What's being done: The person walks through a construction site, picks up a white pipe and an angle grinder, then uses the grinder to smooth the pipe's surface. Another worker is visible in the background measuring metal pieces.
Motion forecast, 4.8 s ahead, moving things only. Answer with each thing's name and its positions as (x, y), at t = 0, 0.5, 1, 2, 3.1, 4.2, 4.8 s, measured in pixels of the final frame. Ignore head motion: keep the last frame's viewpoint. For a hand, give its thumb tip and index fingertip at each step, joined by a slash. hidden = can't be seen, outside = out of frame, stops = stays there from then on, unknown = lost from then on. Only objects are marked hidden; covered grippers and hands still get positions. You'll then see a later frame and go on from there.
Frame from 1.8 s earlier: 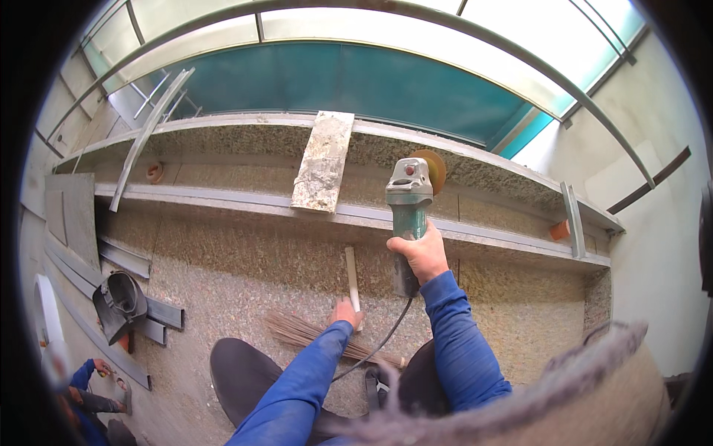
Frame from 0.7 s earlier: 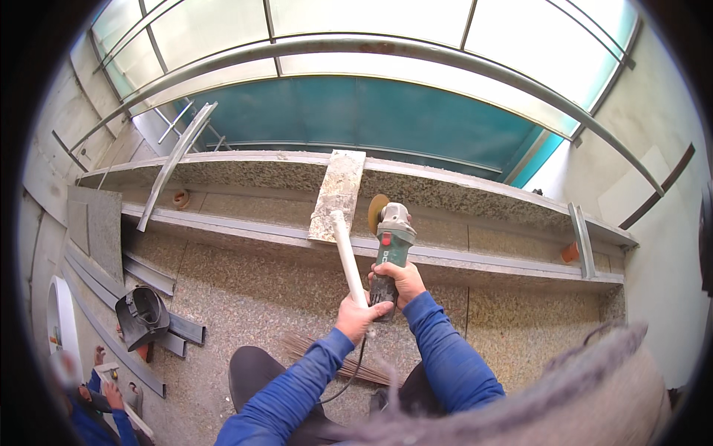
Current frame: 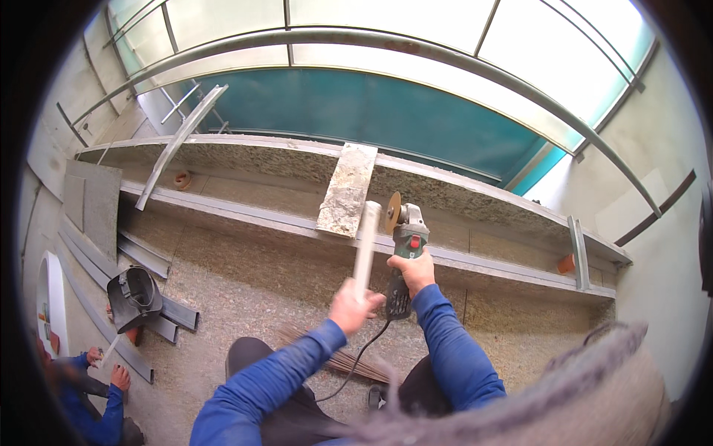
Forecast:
green angle grinder: (408, 251) (434, 252) (431, 254) (437, 239) stops
white plastic pipe: (362, 268) (347, 263) (351, 259) (364, 249) stops
left hand: (379, 297)/(362, 289) (346, 273)/(335, 268) (348, 266)/(342, 261) (360, 253)/(354, 254) stops
right hand: (390, 259)/(404, 249) (421, 266)/(432, 249) (419, 270)/(430, 253) (428, 257)/(434, 241) stops

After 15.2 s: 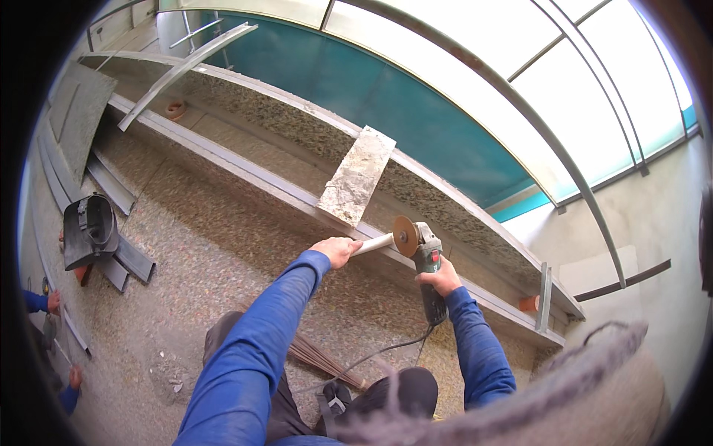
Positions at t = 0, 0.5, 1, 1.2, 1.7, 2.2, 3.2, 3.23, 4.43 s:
white plastic pipe: (354, 249) (350, 248) (348, 248) (349, 249) (350, 249) (350, 249) (348, 254) (348, 254) (377, 288)
left hand: (362, 244)/(350, 250) (359, 249)/(347, 249) (360, 248)/(348, 248) (360, 248)/(347, 249) (360, 247)/(348, 249) (360, 247)/(348, 248) (360, 253)/(349, 252) (360, 253)/(349, 252) (400, 298)/(387, 298)

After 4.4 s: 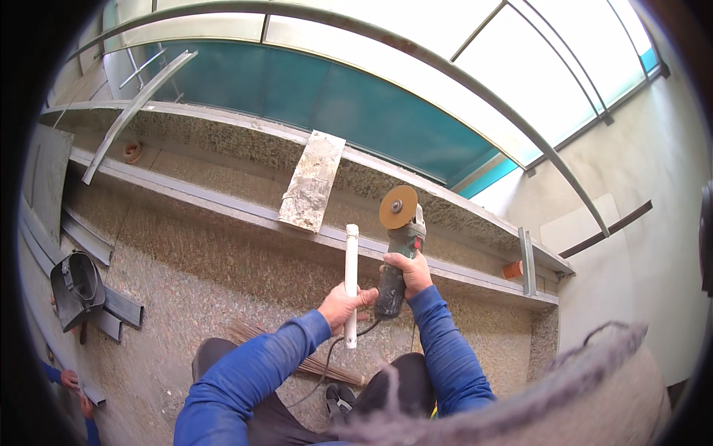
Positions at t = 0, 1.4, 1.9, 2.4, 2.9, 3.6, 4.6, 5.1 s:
green angle grinder: (401, 245) (393, 235) (396, 238) (401, 242) (399, 242) (390, 238) stops
white plastic pipe: (351, 287) (309, 272) (305, 275) (294, 290) (319, 255) stops
left hand: (375, 292)/(364, 294) (316, 265)/(304, 273) (311, 276)/(300, 286) (300, 298)/(286, 291) (325, 259)/(312, 255) (319, 254)/(314, 249) stops
right hand: (388, 256)/(394, 246) (374, 246)/(388, 236) (378, 246)/(391, 236) (382, 252)/(395, 239) (383, 257)/(399, 239) (388, 262)/(396, 236) stops

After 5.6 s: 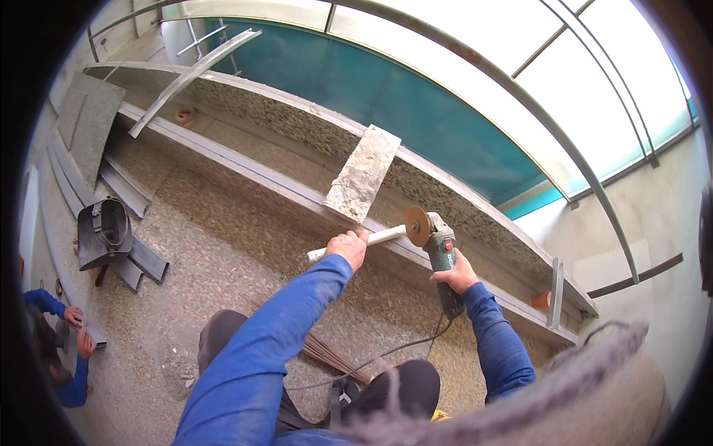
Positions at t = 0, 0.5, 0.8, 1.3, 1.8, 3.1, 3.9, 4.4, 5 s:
white plastic pipe: (356, 242) (353, 244) (352, 245) (350, 245) (352, 245) (389, 290) (368, 263) (353, 241) (351, 241)
left hand: (358, 244)/(356, 238) (351, 246)/(354, 239) (351, 247)/(354, 238) (351, 247)/(356, 238) (352, 247)/(356, 238) (414, 311)/(398, 295) (381, 263)/(362, 265) (366, 248)/(355, 239) (366, 248)/(357, 238)
right hand: (432, 276)/(443, 256) (429, 275)/(439, 254) (425, 273)/(438, 251) (425, 273)/(437, 252) (423, 274)/(435, 254) (419, 255)/(423, 253) (434, 259)/(431, 264) (426, 256)/(430, 256) (421, 254)/(427, 253)

